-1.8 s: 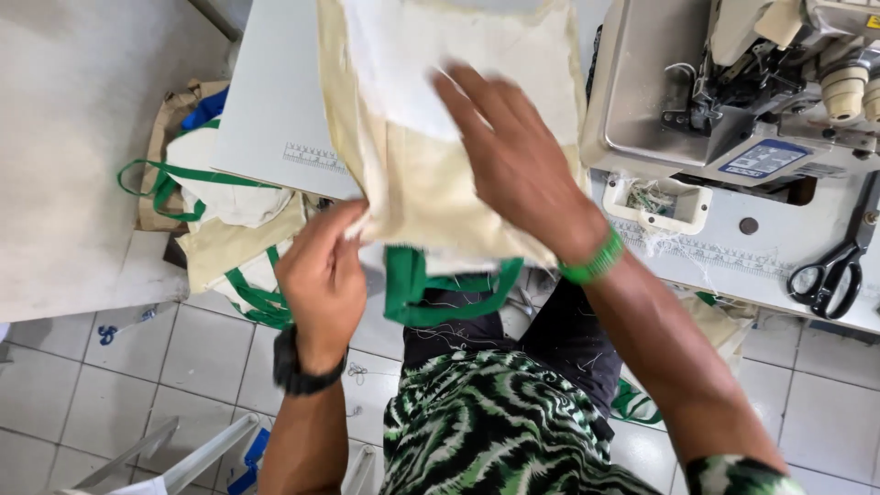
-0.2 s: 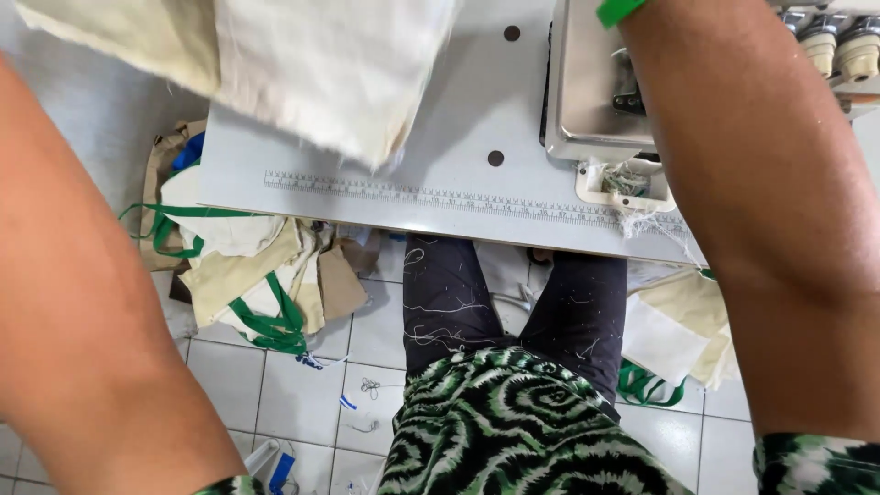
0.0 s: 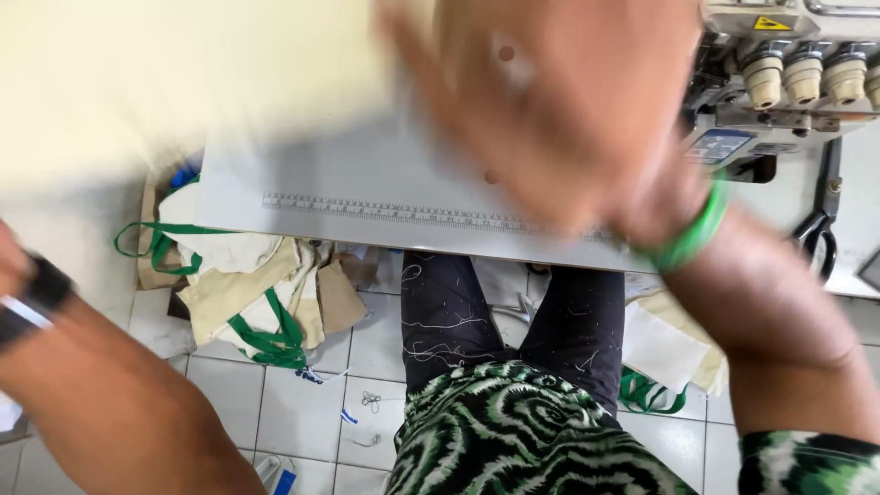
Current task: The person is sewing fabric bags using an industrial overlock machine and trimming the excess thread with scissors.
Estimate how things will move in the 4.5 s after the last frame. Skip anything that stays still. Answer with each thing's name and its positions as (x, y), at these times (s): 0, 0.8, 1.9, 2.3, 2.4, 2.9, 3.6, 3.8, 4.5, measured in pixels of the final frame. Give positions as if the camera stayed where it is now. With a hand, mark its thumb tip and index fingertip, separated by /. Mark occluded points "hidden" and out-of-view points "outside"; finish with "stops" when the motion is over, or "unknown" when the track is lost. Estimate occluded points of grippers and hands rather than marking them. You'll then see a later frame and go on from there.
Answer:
cream and white tote bag with green handles: (179, 76) (378, 177) (376, 239) (376, 228) (377, 229) (368, 239) (420, 207) (483, 199) (546, 217)
left hand: (67, 186)/(66, 179) (389, 36)/(366, 22) (392, 131)/(375, 135) (372, 117)/(370, 110) (368, 125)/(366, 116) (349, 106)/(343, 115) (405, 73)/(415, 73) (536, 86)/(567, 75) (655, 136)/(668, 128)
right hand: (378, 67)/(488, 120) (509, 193)/(501, 134) (477, 231)/(491, 209) (471, 238)/(485, 197) (471, 240)/(484, 199) (465, 253)/(480, 238) (515, 235)/(515, 240) (549, 275)/(546, 255) (605, 292)/(600, 309)

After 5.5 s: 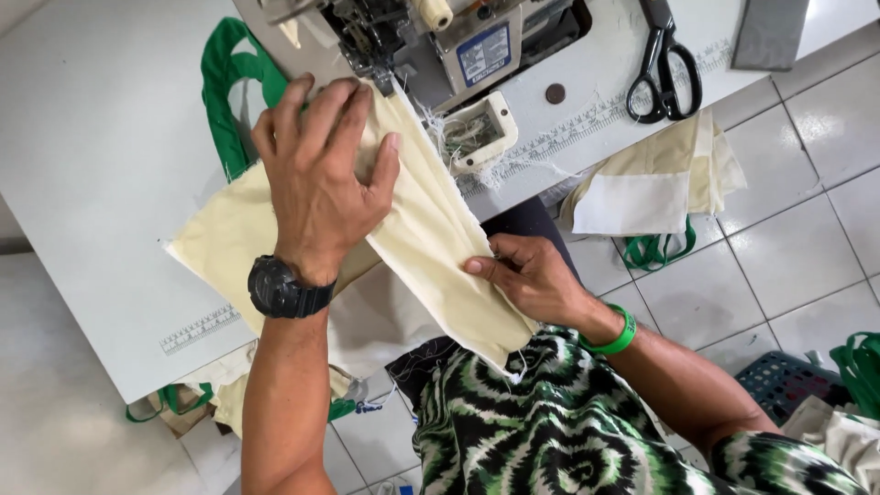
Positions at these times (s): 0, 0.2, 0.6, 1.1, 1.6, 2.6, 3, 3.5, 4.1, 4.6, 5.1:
cream and white tote bag with green handles: (360, 241) (364, 241) (354, 216) (336, 191) (313, 178) (294, 162) (288, 159) (269, 146) (253, 120) (237, 133) (226, 146)
left hand: (395, 135)/(366, 94) (390, 130)/(369, 92) (362, 97)/(350, 76) (314, 52)/(305, 76) unknown
right hand: (469, 267)/(493, 283) (469, 263)/(502, 281) (452, 231)/(495, 249) (421, 184)/(471, 207) (411, 160)/(460, 187) (451, 235)/(469, 248) (463, 236)/(471, 241) (445, 197)/(452, 203) (432, 159)/(447, 153) (426, 136)/(448, 131) (650, 108)/(668, 84)

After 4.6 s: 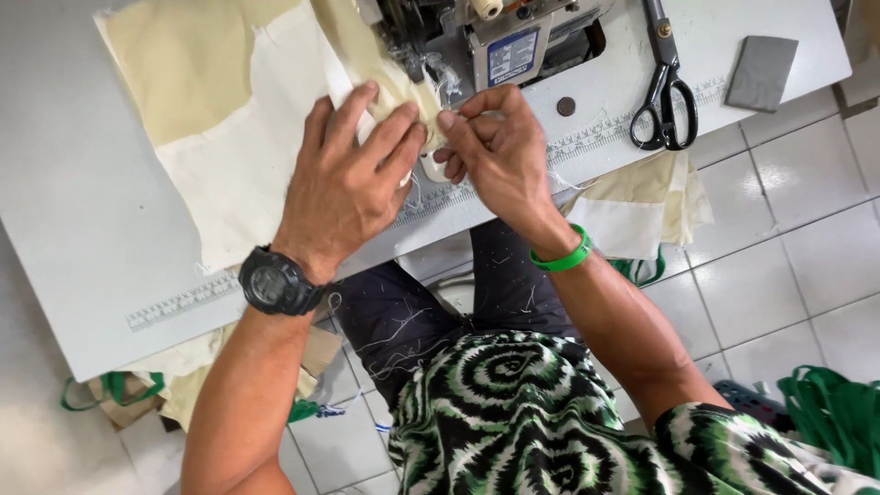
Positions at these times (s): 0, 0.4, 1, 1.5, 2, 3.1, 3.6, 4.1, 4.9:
cream and white tote bag with green handles: (254, 89) (238, 103) (201, 112) (187, 121) (184, 118) hidden (208, 252) (310, 207) (358, 229)
black tailor's scissors: (665, 63) (660, 70) (654, 148) (498, 242) (434, 165) (652, 64) (658, 72) stops
left hand: (412, 169)/(418, 124) (399, 136)/(401, 92) (376, 66)/(374, 65) (332, 60)/(326, 44) (335, 91)/(312, 68) unknown
right hand: (447, 119)/(467, 117) (650, 124)/(669, 103) (660, 196)/(669, 163) (556, 325)/(527, 274) (453, 217)/(461, 201) (639, 131)/(643, 103) (310, 202)/(302, 156) (427, 173)/(422, 183) (450, 149)/(440, 157)

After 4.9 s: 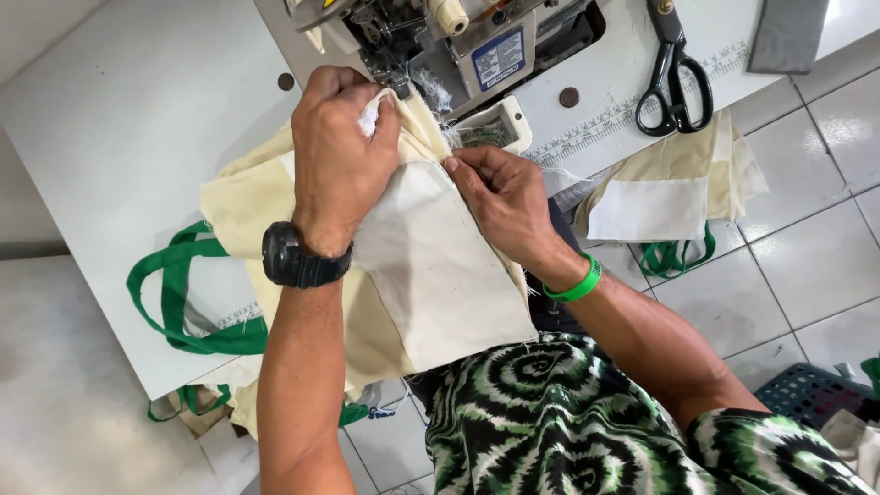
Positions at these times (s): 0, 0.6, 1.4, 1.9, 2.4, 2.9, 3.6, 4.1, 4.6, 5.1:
cream and white tote bag with green handles: (371, 247) (373, 247) (376, 233) (454, 209) (444, 243) (371, 215) (367, 200) (362, 189) (349, 183) (332, 184)
left hand: (386, 99)/(381, 89) (377, 103)/(376, 90) (327, 83)/(336, 78) unknown
right hand: (451, 160)/(444, 169) (458, 202)/(465, 217) (450, 155)/(457, 159) (471, 220)/(472, 223) (493, 242)/(483, 246) (489, 219)/(527, 238) (472, 187)/(505, 210) (456, 170)/(476, 193) (450, 167)/(488, 188) (480, 218)/(540, 231)

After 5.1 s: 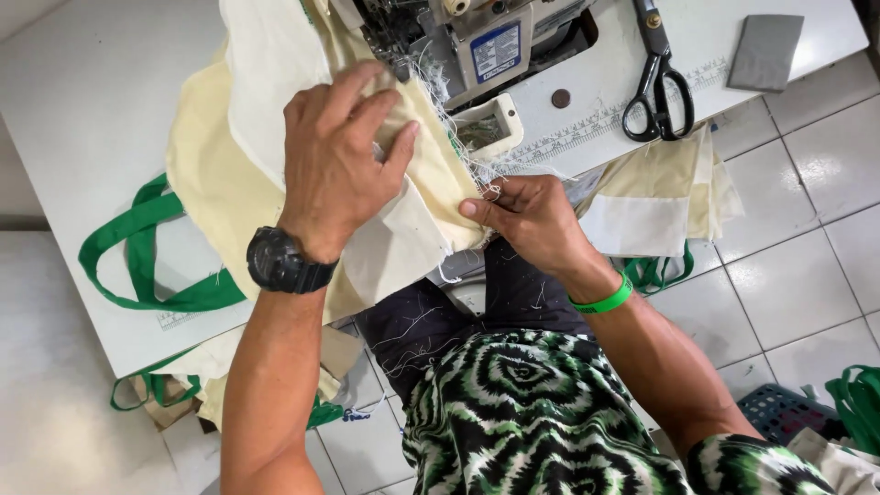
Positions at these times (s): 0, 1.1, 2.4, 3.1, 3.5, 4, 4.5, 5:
cream and white tote bag with green handles: (316, 158) (278, 104) (257, 87) (241, 75) (235, 77) (225, 64) (173, 58) (162, 87)
black tailor's scissors: (657, 55) (657, 55) (657, 55) (657, 55) (658, 56) (660, 83) (566, 256) (404, 150)
left hand: (419, 132)/(394, 103) (400, 98)/(394, 90) (377, 54)/(371, 58) (399, 127)/(397, 109) (397, 117)/(392, 107) (371, 56)/(373, 58) (325, 31)/outside (308, 77)/(287, 54)
right hand: (462, 205)/(519, 221) (425, 141)/(446, 163) (420, 105)/(442, 103) (430, 95)/(439, 97) (631, 104)/(652, 81) (643, 132)/(670, 95) (634, 330)/(585, 289) (422, 184)/(428, 186)

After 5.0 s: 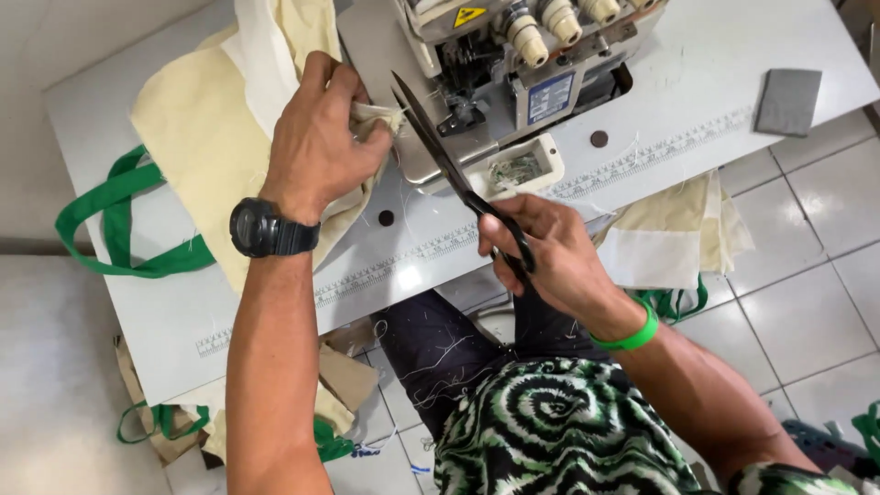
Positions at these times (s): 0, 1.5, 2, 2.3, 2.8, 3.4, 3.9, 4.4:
cream and white tote bag with green handles: (247, 131) (362, 279) (440, 232) (439, 236) (449, 260) stops
black tailor's scissors: (465, 190) (731, 76) stops
left hand: (377, 123)/(359, 103) (248, 45)/(228, 80) (439, 90)/(427, 59) (439, 103)/(398, 96) (463, 132)/(469, 125) (456, 113)/(458, 110) (451, 113)/(453, 110) (458, 130)/(464, 123)
right hand: (490, 222)/(488, 224) (431, 205)/(426, 153) (499, 173)/(495, 187) (500, 185)/(494, 188) (514, 225)/(500, 228) (506, 205)/(496, 213) (508, 202)/(497, 210) (516, 232)/(519, 248)

